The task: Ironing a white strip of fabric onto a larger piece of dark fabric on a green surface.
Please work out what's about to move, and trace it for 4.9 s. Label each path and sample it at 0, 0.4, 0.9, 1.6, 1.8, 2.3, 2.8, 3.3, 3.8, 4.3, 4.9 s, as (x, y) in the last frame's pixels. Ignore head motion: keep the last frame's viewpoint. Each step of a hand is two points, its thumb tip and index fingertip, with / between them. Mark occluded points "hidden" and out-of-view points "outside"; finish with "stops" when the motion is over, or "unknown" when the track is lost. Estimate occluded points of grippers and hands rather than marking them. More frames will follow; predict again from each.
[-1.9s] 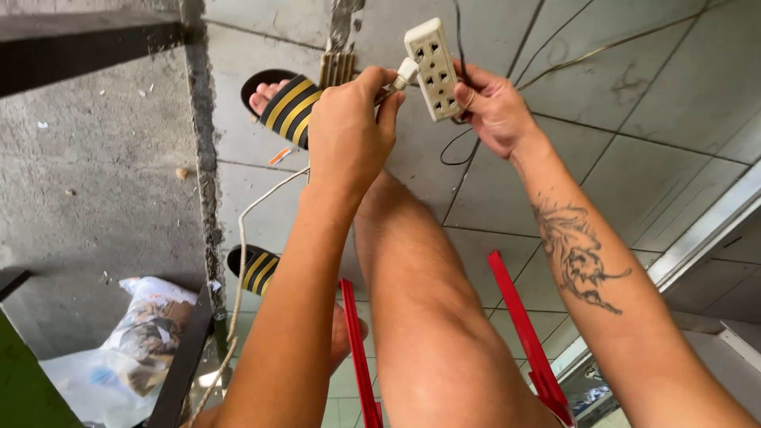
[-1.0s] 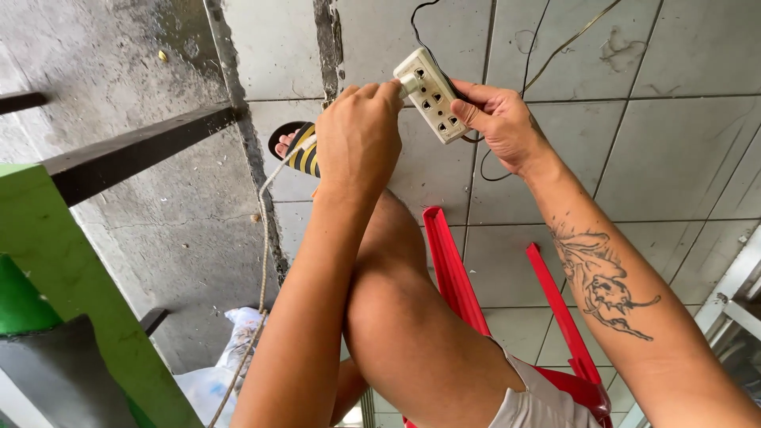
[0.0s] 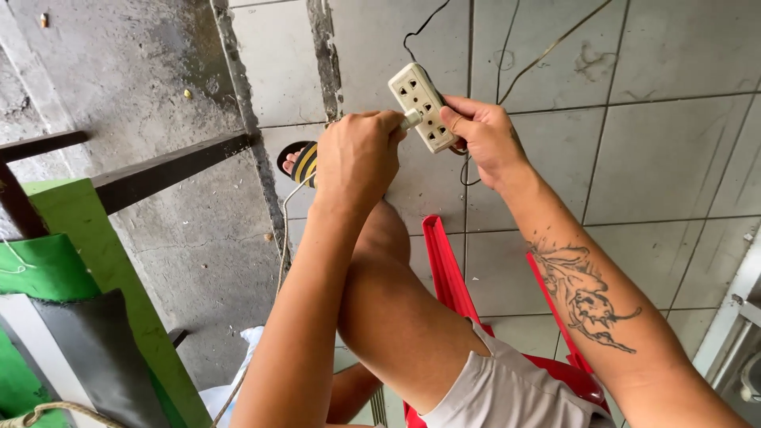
white power strip: (422, 108) (427, 114) (423, 105) (466, 69) (466, 69) (466, 69) (466, 69) (466, 69) (466, 69) (466, 69) hidden
white plug with cord: (411, 119) (420, 116) (422, 108) (465, 74) (465, 74) (465, 74) (465, 74) (465, 74) (465, 74) (465, 74) hidden
left hand: (397, 132)/(398, 130) (407, 138)/(408, 136) (407, 131)/(404, 107) (353, 298)/(358, 292) (383, 377)/(386, 372) (421, 396)/(422, 385) outside/(420, 398) outside (412, 411)/(413, 396) (395, 398)/(401, 386) outside
right hand: (436, 111)/(432, 99) (440, 115)/(434, 105) (439, 109)/(437, 96) (500, 102)/(505, 92) (513, 127)/(515, 115) (480, 260)/(475, 253) (530, 341)/(520, 327) (513, 327)/(500, 320) outside outside outside

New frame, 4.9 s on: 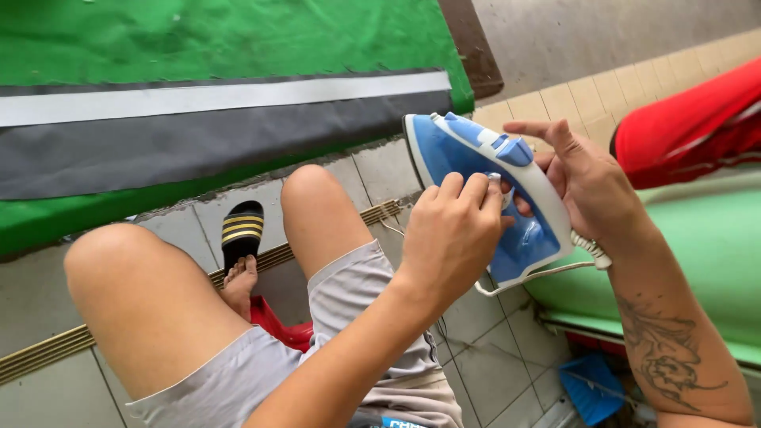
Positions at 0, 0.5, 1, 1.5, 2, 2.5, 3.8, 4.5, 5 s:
blue and white clothes iron: (499, 196) (540, 222) (540, 214) (539, 227) (533, 235) (538, 240) (514, 233) (517, 76) (486, 70)
left hand: (506, 221)/(492, 186) (546, 219)/(529, 227) (556, 227)/(538, 225) (541, 235)/(531, 245) (544, 246)/(530, 254) (529, 256)/(536, 245) (502, 258)/(519, 229) (333, 329)/(318, 326) (339, 288)/(337, 290)
right hand: (559, 122)/(504, 130) (629, 162)/(556, 180) (637, 175)/(574, 185) (634, 193)/(571, 199) (623, 205)/(562, 209) (629, 209)/(567, 213) (595, 202)/(547, 207) (529, 76)/(537, 60) (488, 60)/(502, 42)

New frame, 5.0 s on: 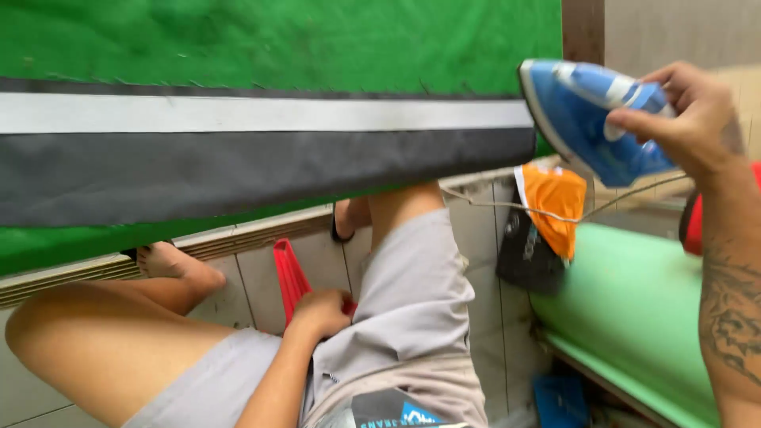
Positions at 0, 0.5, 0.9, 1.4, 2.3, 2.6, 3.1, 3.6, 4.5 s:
blue and white clothes iron: (601, 121) (525, 108) (515, 112) (500, 110) (496, 106) (499, 114) (510, 113) (490, 110) (441, 119)
left hand: (351, 313)/(348, 308) (343, 194)/(343, 175) (380, 146)/(376, 105) (361, 150)/(357, 107) (118, 128)/(81, 76) outside outside outside outside
right hand: (613, 116)/(640, 93) (533, 112)/(555, 93) (522, 110)/(545, 92) (502, 111)/(537, 102) (486, 101)/(518, 107) (491, 110)/(527, 114) (517, 122)/(518, 112) (510, 122)/(519, 117) (461, 127)/(475, 130)

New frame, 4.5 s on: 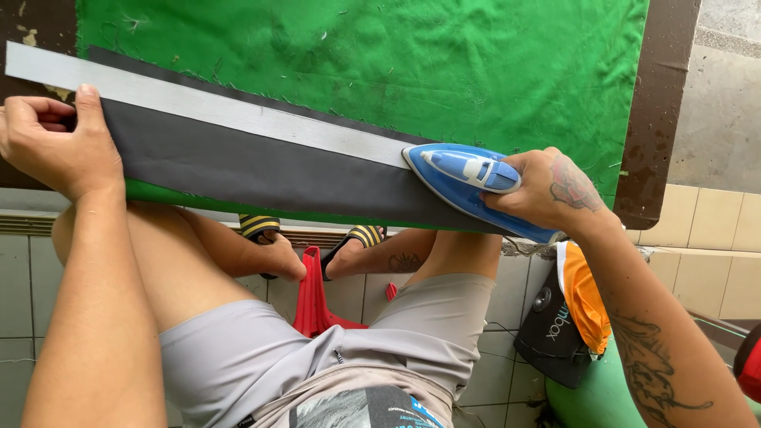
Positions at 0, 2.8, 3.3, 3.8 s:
blue and white clothes iron: (476, 185) (464, 169) (468, 168) (515, 150)
right hand: (492, 196)/(505, 202) (461, 182)/(469, 180) (458, 177)/(479, 179) (507, 155)/(528, 153)

